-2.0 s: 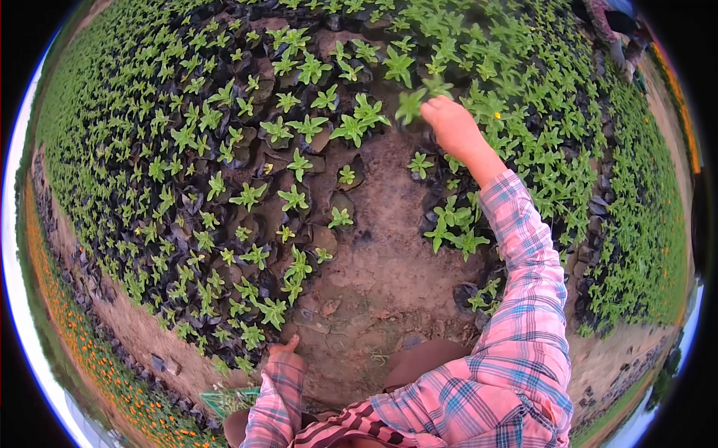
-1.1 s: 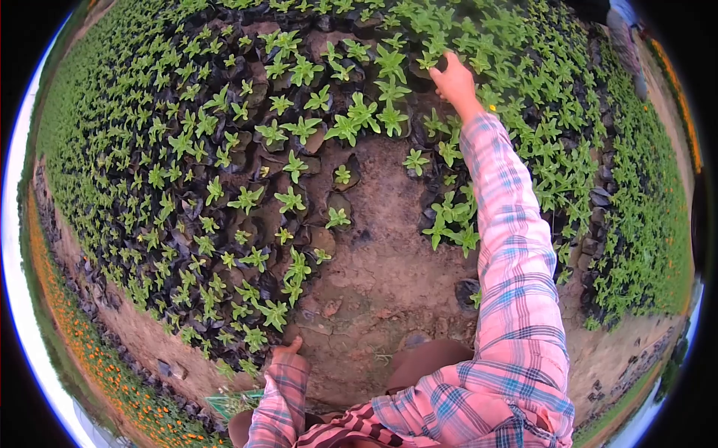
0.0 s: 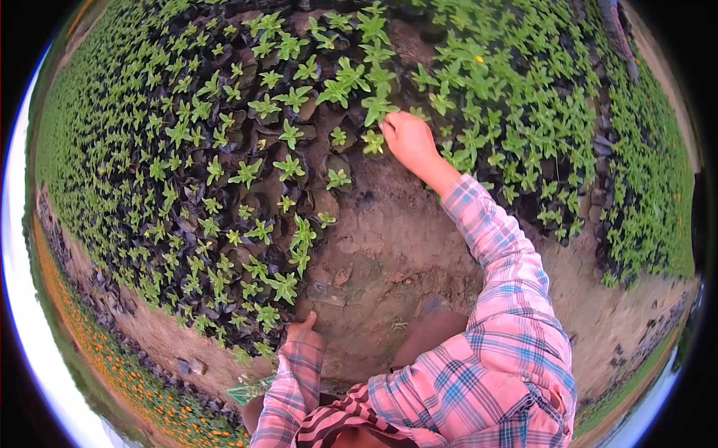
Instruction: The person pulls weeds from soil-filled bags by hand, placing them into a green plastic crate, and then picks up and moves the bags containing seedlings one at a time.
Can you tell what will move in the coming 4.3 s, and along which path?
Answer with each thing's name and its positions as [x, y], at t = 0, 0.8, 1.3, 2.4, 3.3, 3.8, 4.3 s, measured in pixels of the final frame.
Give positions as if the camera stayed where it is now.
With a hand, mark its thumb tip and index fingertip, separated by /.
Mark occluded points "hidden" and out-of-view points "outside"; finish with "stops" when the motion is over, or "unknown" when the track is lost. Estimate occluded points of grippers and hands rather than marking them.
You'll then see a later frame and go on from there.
broad-leaved seedlings in black bags: [443, 174] [443, 174] [450, 177] [374, 196] stops
bushy seedlings in black bags: [470, 187] [470, 187] hidden [454, 152] [344, 253] stops
pair of small seedlings in black bags: hidden hidden hidden hidden [416, 120] [418, 180] [316, 312]
right hand: [385, 126]/[390, 126] [335, 168]/[337, 165] [432, 216]/[432, 200] [442, 175]/[442, 167] [418, 158]/[423, 133] [418, 215]/[425, 214] [334, 316]/[329, 313]

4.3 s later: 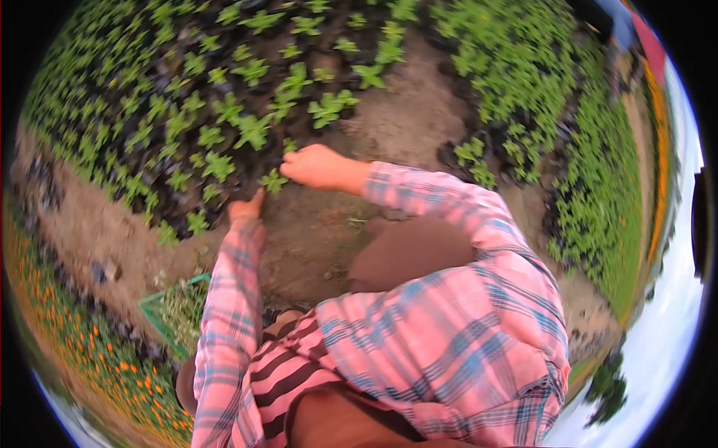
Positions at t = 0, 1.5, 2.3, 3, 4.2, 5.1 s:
pair of small seedlings in black bags: [279, 170] [252, 199] stops
green seedling in black bag: hidden [245, 230] [199, 224] stops
pair of tall seedlings in black bags: hidden hidden hidden [433, 41] [215, 270] [204, 252]
left hand: [265, 191]/[244, 195] [220, 222]/[235, 221] [225, 228]/[221, 230] [256, 260]/[254, 268] [276, 281]/[251, 290] [278, 281]/[260, 286]
right hand: [299, 176]/[295, 170] [264, 223]/[257, 220] [439, 65]/[440, 57] [433, 47]/[441, 52] [230, 271]/[232, 265] [213, 260]/[213, 252]

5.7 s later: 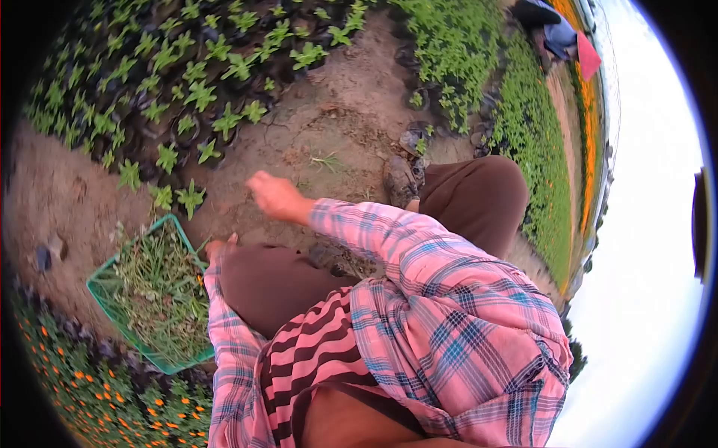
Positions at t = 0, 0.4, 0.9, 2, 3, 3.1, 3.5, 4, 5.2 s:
tiny weedy seedlings in black bags: [414, 141] [419, 133] [387, 114] [220, 189] [230, 164] [231, 165] [217, 199] [230, 187] [230, 187]
left hand: [246, 247]/[232, 248] [230, 240]/[221, 252] [223, 223]/[221, 240] [237, 237]/[227, 252] [242, 182]/[230, 170] [241, 182]/[232, 171] [243, 176]/[233, 173] [283, 180]/[282, 172] [294, 166]/[272, 169]
right hand: [262, 195]/[252, 183] [411, 139]/[418, 137] [381, 128]/[385, 128] [233, 169]/[235, 165] [240, 165]/[242, 162] [241, 165]/[243, 161] [225, 163]/[222, 156] [422, 125]/[420, 118] [422, 93]/[423, 87]

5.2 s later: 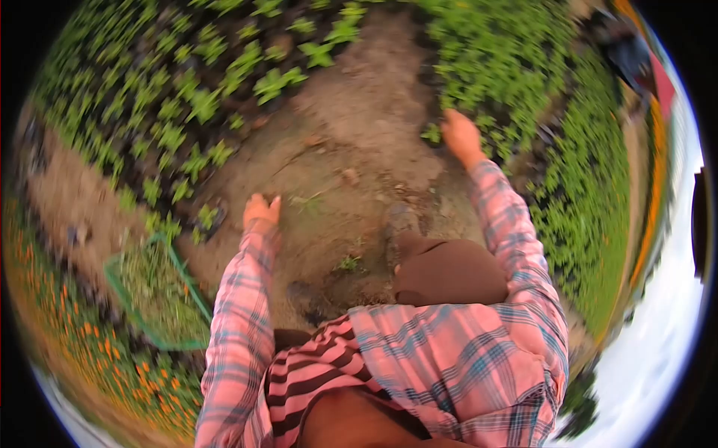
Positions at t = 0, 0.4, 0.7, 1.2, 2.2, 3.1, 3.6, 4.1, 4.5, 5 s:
two short seedlings in black bags: [438, 132] [360, 126] [233, 176] [224, 184] stops
two young seedlings in black bags: hidden hidden hidden hidden [303, 120] [279, 131] [278, 129] [277, 133] stops
leafy seedling in black bag: hidden hidden hidden hidden hidden hidden hidden hidden [449, 50] [429, 37]
left hand: [281, 201]/[260, 200] [269, 220]/[243, 237] [270, 219]/[244, 238] [272, 221]/[240, 235] [271, 220]/[244, 236] [272, 221]/[243, 235] stops
right hand: [444, 125]/[447, 116] [368, 125]/[384, 127] [240, 174]/[253, 168] [342, 119]/[344, 110] [313, 134]/[316, 126] [284, 123]/[287, 116] [278, 127]/[277, 121] [219, 151]/[202, 130] [406, 67]/[414, 55] [421, 49]/[428, 50]

